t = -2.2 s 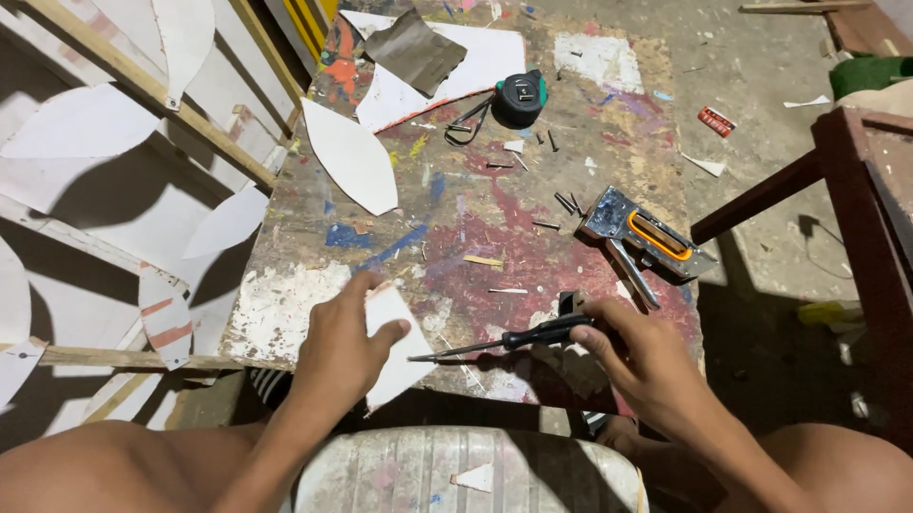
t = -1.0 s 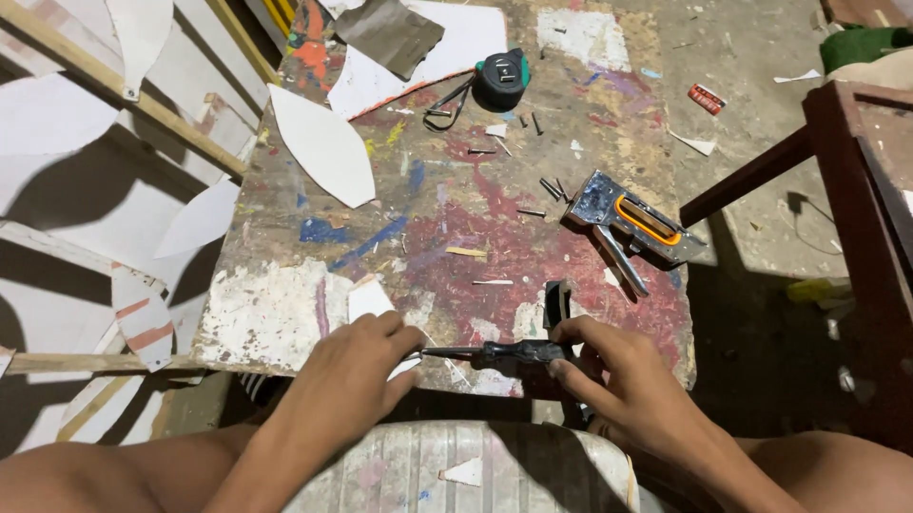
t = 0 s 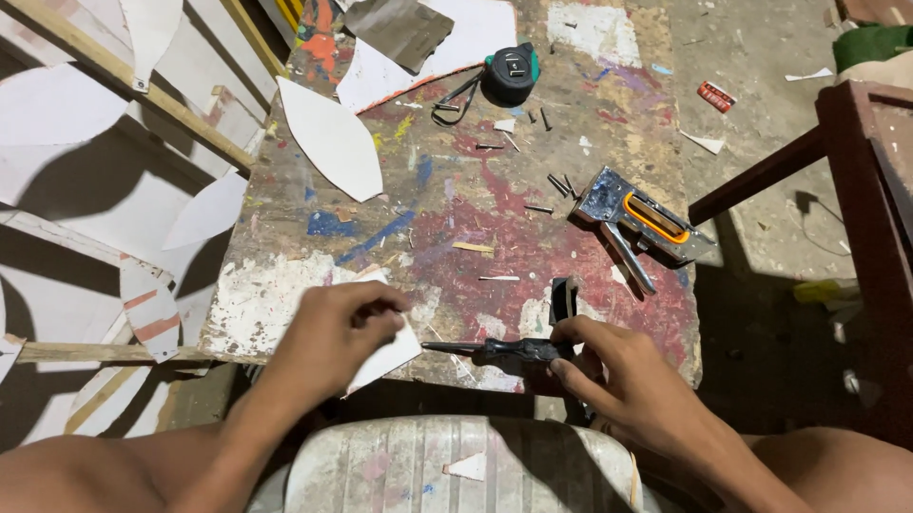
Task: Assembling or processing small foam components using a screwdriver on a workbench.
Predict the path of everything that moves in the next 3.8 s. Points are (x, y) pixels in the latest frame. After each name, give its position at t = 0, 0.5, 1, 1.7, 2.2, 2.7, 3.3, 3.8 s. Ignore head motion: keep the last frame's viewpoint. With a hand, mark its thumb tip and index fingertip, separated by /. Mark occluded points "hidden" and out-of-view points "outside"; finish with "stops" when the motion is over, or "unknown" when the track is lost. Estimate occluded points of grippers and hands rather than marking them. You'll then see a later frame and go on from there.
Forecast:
black-handled screwdriver: (502, 349) (499, 349) (502, 347) (572, 310) (586, 334) (594, 332) (557, 322) (553, 329)
small angular white foam piece: (388, 346) (383, 339) (393, 331) (401, 336) (437, 355) (459, 341) (448, 314) (448, 314)
small dark screw: (407, 335) (386, 336) (393, 345) hidden hidden (461, 341) (463, 348) (454, 353)
left hand: (407, 326)/(413, 313) (387, 324)/(392, 322) (393, 334)/(399, 319) (419, 353)/(431, 328) (424, 334)/(425, 321) (458, 329)/(462, 322) (469, 354)/(477, 336) (469, 354)/(481, 343)
right hand: (553, 363)/(553, 347) (551, 363)/(550, 346) (556, 356)/(555, 340) (616, 308)/(607, 282) (634, 318)/(631, 300) (622, 314)/(617, 309) (607, 313)/(595, 289) (610, 322)/(597, 295)

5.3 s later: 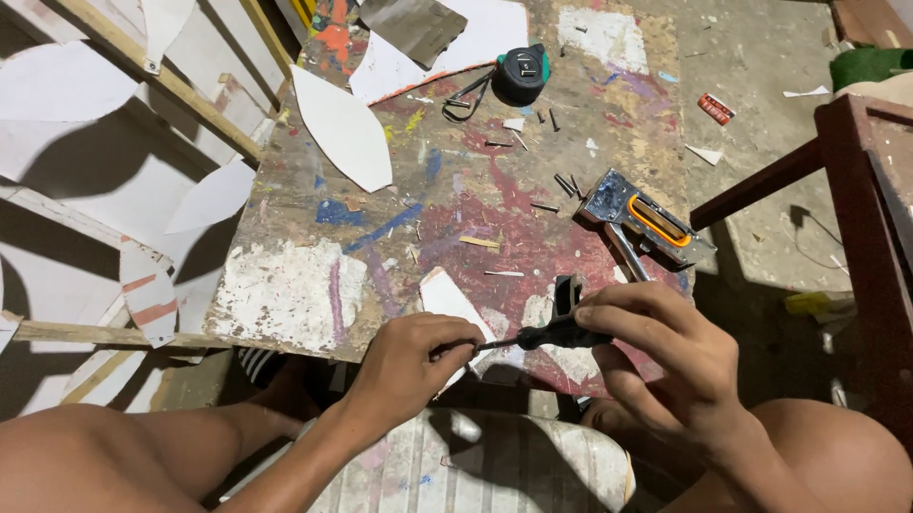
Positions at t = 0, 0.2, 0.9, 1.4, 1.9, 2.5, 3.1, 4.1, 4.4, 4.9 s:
black-handled screwdriver: (542, 335) (542, 339) (557, 329) (526, 319) (514, 304) (523, 289) (532, 289) (525, 314) (563, 303) (599, 298)
small angular white foam piece: (452, 311) (451, 309) (451, 308) (445, 288) (431, 290) (459, 311) (506, 344) (506, 344) (506, 344) (517, 350)
small dark screw: (468, 349) (471, 347) (475, 338) hidden hidden hidden hidden (474, 340) (467, 345) (488, 367)
left hand: (472, 348)/(485, 341) (473, 346)/(485, 339) (478, 360)/(485, 331) (496, 331)/(498, 336) (453, 335)/(499, 325) (525, 306)/(514, 281) (507, 302)/(515, 293) (508, 294)/(528, 302) (433, 295)/(437, 292) (484, 361)/(478, 352)
right hand: (611, 347)/(584, 320) (609, 356)/(580, 331) (592, 291)/(653, 341) (539, 320)/(537, 272) (557, 306)/(545, 276) (508, 238)/(574, 287) (543, 308)/(520, 219) (514, 280)/(595, 315) (595, 270)/(618, 303) (645, 262)/(669, 300)

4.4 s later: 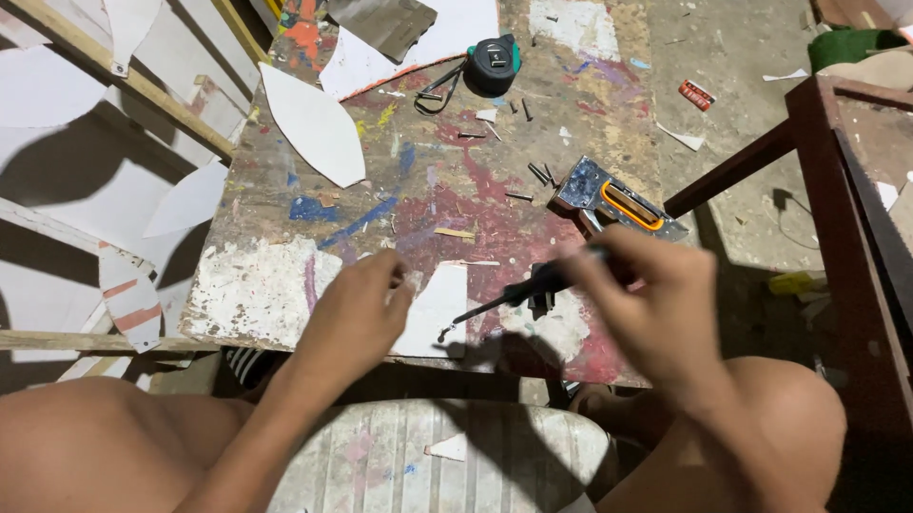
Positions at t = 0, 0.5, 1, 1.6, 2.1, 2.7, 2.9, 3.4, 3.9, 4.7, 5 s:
black-handled screwdriver: (528, 288) (566, 282) (587, 286) (580, 294) (568, 295) (567, 295) (565, 298) (564, 298) (566, 298) (564, 290) (559, 292)
small angular white foam piece: (434, 313) (475, 331) (443, 241) (479, 253) (489, 259) (493, 267) (508, 257) (489, 299) (488, 288) (493, 292) (483, 293)
small dark screw: (444, 335) (465, 355) hidden hidden (425, 255) (436, 269) hidden hidden hidden (494, 323) (490, 328)
left hand: (407, 287)/(412, 284) (462, 350)/(456, 342) (411, 246)/(418, 234) (375, 234)/(405, 219) (417, 267)/(414, 254) (427, 275)/(430, 261) (431, 273)/(433, 262) (431, 299)/(443, 285) (444, 288)/(448, 301) (491, 338)/(484, 329) (483, 330)/(481, 335)
right hand: (557, 253)/(581, 285) (608, 245)/(634, 281) (621, 259)/(642, 283) (597, 273)/(624, 283) (580, 283)/(630, 302) (579, 285)/(629, 306) (578, 285)/(626, 304) (577, 287)/(625, 305) (579, 291)/(622, 304) (582, 277)/(602, 269) (584, 274)/(600, 268)

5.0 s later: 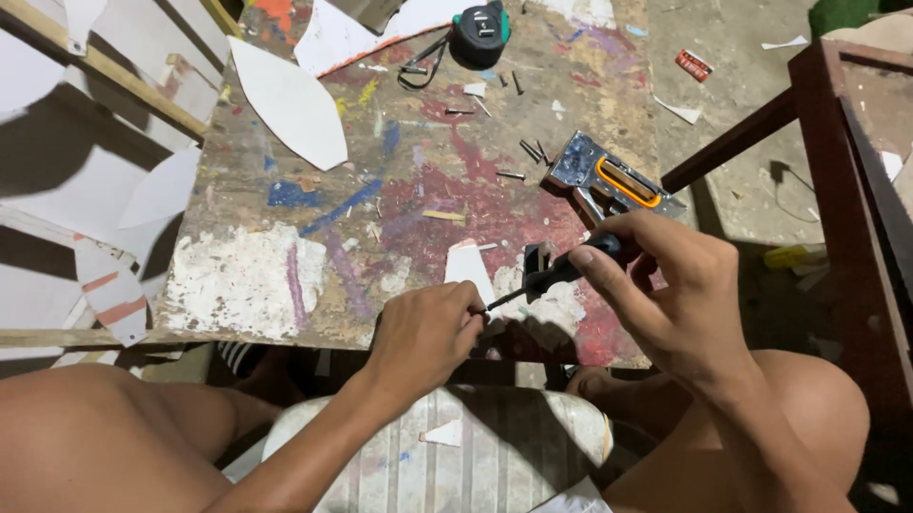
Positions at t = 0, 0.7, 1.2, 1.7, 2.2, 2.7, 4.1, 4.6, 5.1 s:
black-handled screwdriver: (551, 275) (548, 284) (542, 296) (540, 279) (530, 273) (545, 274) (535, 273) (533, 274) (517, 277)
small angular white foam piece: (468, 279) (482, 284) (487, 284) (482, 284) (475, 282) (483, 280) (464, 306) (466, 304) (466, 319)
left hand: (473, 315)/(472, 319) (462, 324)/(474, 316) (446, 332)/(477, 302) (448, 336)/(472, 289) (438, 338)/(464, 298) (456, 334)/(468, 295) (434, 350)/(473, 245) (437, 343)/(468, 241) (426, 347)/(436, 253)
right hand: (577, 255)/(594, 249) (545, 256)/(634, 286) (587, 312)/(570, 263) (541, 262)/(626, 281) (574, 286)/(580, 237) (597, 273)/(596, 225) (592, 264)/(571, 223) (539, 251)/(612, 270) (514, 240)/(583, 272)

